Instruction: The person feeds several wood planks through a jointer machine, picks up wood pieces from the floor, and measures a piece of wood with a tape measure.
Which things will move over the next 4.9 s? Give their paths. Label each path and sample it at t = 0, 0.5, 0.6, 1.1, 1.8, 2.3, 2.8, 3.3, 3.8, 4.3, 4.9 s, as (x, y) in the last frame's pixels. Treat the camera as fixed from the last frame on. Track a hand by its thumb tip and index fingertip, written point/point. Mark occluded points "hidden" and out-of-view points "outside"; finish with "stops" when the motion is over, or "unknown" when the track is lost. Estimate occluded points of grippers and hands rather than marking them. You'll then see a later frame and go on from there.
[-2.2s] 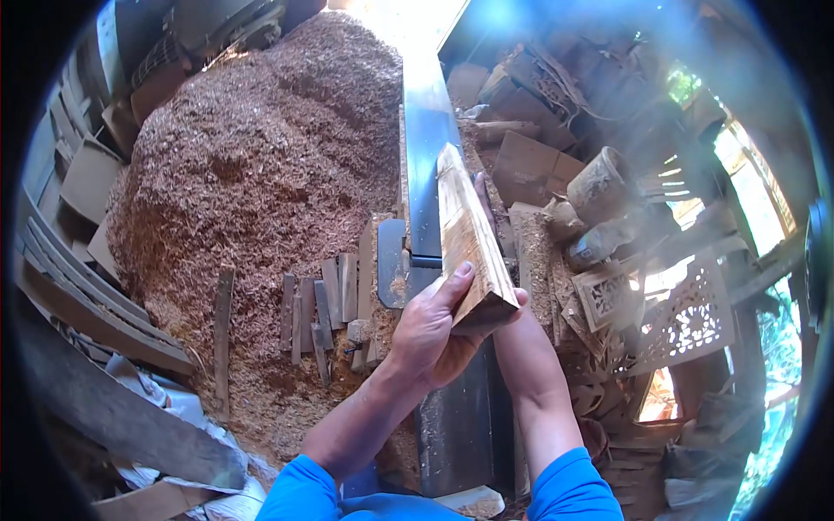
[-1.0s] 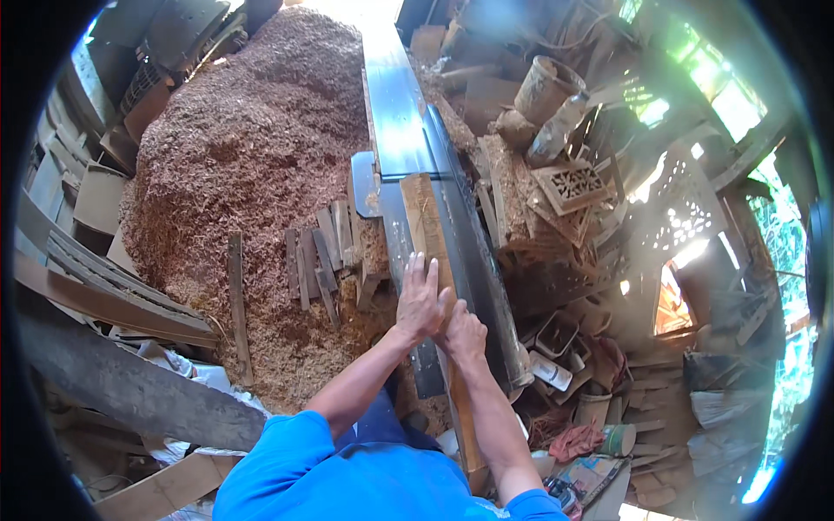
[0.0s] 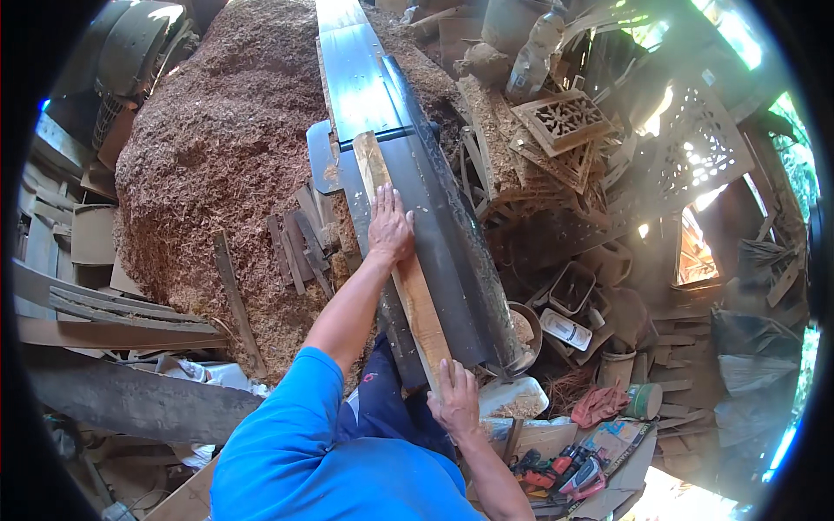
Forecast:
long wooden plank: (405, 267) (389, 244) (385, 234) (377, 202) (364, 169) (360, 152) (356, 132) (353, 125) (367, 166) (384, 222) (394, 247)
left hand: (411, 213)/(393, 190) (391, 175)/(377, 155) (388, 170)/(374, 150) (377, 142)/(366, 125) (367, 114)/(359, 98) (360, 92)/(354, 79) (356, 79)/(350, 67) (355, 72)/(349, 63) (365, 103)/(356, 90) (380, 158)/(369, 139) (390, 184)/(381, 163)
right hand: (432, 396)/(445, 362) (409, 360)/(422, 324) (406, 348)/(417, 313) (392, 331)/(407, 295) (374, 313)/(391, 279) (367, 269)/(385, 236) (361, 248)/(382, 215) (364, 228)/(381, 193) (385, 297)/(402, 262) (413, 384)/(429, 353) (424, 413)/(441, 385)

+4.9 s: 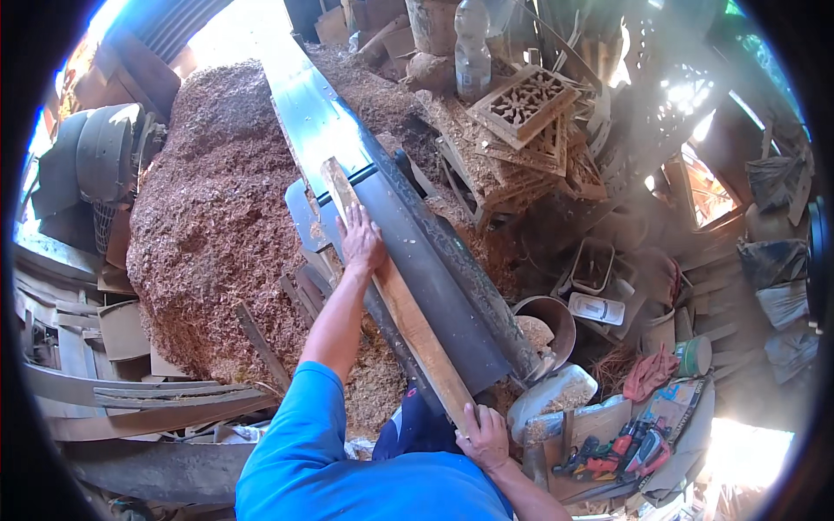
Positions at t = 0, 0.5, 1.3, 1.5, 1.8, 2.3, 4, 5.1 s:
long wooden plank: (391, 287) (375, 258) (359, 220) (356, 211) (347, 198) (341, 179) (365, 230) (384, 250)
right hand: (461, 436)/(469, 406) (392, 312)/(391, 285) (365, 266)/(365, 239) (361, 252)/(360, 226) (354, 230)/(353, 205) (345, 195)/(345, 175) (379, 246)/(372, 219) (381, 250)/(373, 223)

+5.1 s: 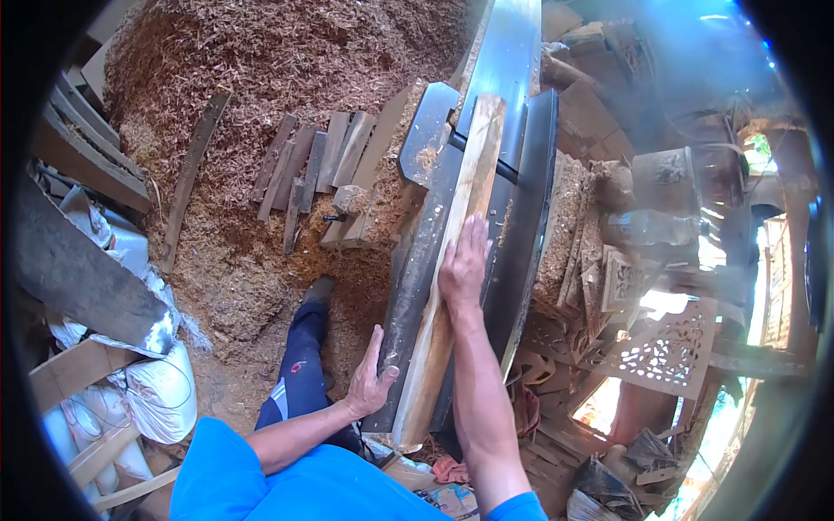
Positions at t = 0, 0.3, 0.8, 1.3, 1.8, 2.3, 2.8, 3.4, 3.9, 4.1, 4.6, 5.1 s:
long wooden plank: (455, 247) (467, 213) (483, 159) (498, 128) (506, 115) (564, 171) (577, 462) (420, 386) (428, 341) (428, 324) (436, 290) (443, 258)
left hand: (398, 372)/(376, 330) (411, 391)/(377, 330) (434, 360)/(404, 290) (426, 355)/(407, 295) (423, 354)/(407, 302) (498, 300)/(471, 231) (414, 508)/(457, 462) (463, 370)/(466, 325) (464, 293)/(464, 252) (464, 272)/(467, 231) (465, 229)/(474, 195) (473, 185)/(483, 154)
right hand: (453, 245)/(474, 218) (467, 194)/(486, 173) (487, 124)/(502, 110) (506, 74)/(516, 66) (503, 68)/(511, 67) (611, 133)/(575, 110) (613, 439)/(628, 439) (387, 432)/(430, 415) (376, 458)/(402, 440) (375, 444)/(398, 423) (379, 418)/(402, 396) (390, 375)/(418, 351)

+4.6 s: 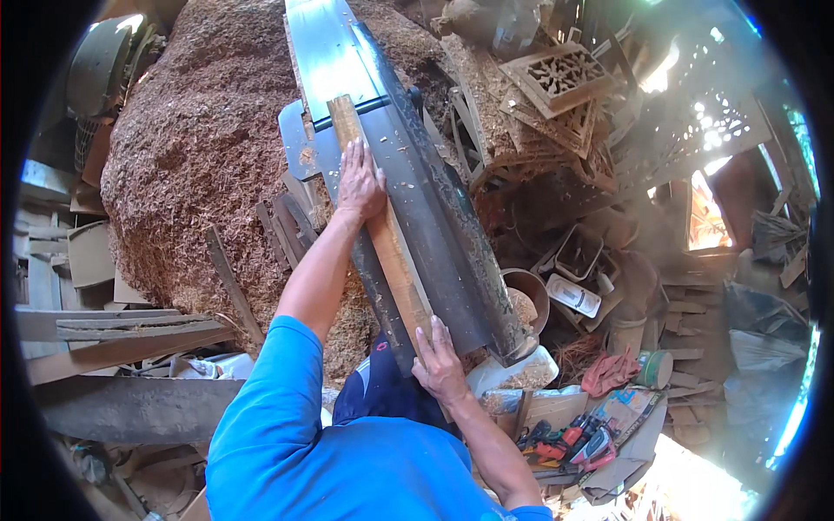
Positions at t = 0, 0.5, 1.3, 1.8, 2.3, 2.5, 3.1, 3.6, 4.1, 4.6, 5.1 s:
long wooden plank: (383, 228) (370, 203) (357, 166) (356, 133) (357, 111) (348, 109) (357, 106) (365, 92) (352, 82) (351, 70) (347, 57)
left hand: (380, 169)/(364, 143) (363, 137)/(349, 113) (353, 98)/(340, 79) (355, 83)/(342, 67) (357, 68)/(344, 55) (352, 62)/(338, 52) (390, 244)/(375, 215) (393, 242)/(370, 212) (394, 245)/(377, 217) (393, 245)/(379, 219) (395, 248)/(382, 223)
right hand: (418, 360)/(421, 329) (393, 317)/(399, 283) (358, 210)/(358, 183) (349, 165)/(351, 142) (351, 140)/(348, 118) (346, 131)/(342, 110) (343, 98)/(343, 83) (345, 83)/(341, 73) (336, 74)/(335, 63) (332, 62)/(333, 53) (328, 46)/(330, 39)

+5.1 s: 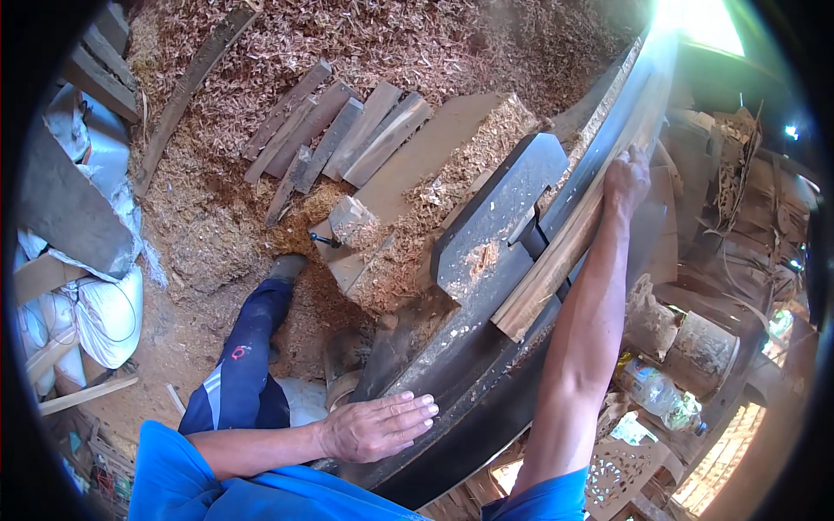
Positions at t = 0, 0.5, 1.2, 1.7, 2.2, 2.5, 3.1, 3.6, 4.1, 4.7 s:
long wooden plank: (610, 176) (618, 169) (649, 224) (419, 471) (371, 477) (402, 446) (444, 404) (445, 398) (435, 403) (453, 374)
left hand: (407, 442)/(429, 423) (401, 442)/(424, 430) (401, 432)/(420, 416) (407, 476)/(437, 473) (415, 453)/(440, 438) (456, 402)/(484, 382) (507, 336)/(536, 318) (525, 318)/(554, 300) (543, 289)/(572, 270) (557, 259)/(581, 246)
right hand: (630, 151)/(635, 145) (642, 132)/(649, 134) (686, 218)/(666, 182) (374, 503)/(410, 495) (327, 493)/(348, 493) (349, 479)/(371, 472) (394, 452)/(420, 438) (395, 451)/(423, 436) (377, 467)/(402, 453) (388, 452)/(415, 436)

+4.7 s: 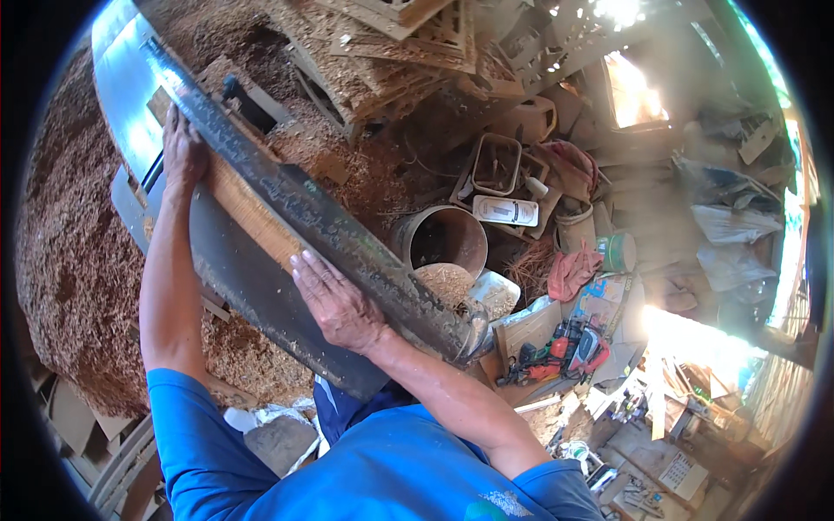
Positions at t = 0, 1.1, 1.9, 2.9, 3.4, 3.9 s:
long wooden plank: (258, 219) (221, 190) (225, 163) (199, 133) (191, 116) (190, 109)
left hand: (193, 123)/(186, 100) (180, 113)/(181, 98) (178, 85)/(175, 87) (350, 343)/(334, 330) stops
right hand: (318, 304)/(303, 271) (274, 264)/(259, 232) (253, 218)/(238, 194) (218, 150)/(208, 130) (207, 132)/(200, 113) (202, 121)/(194, 105)

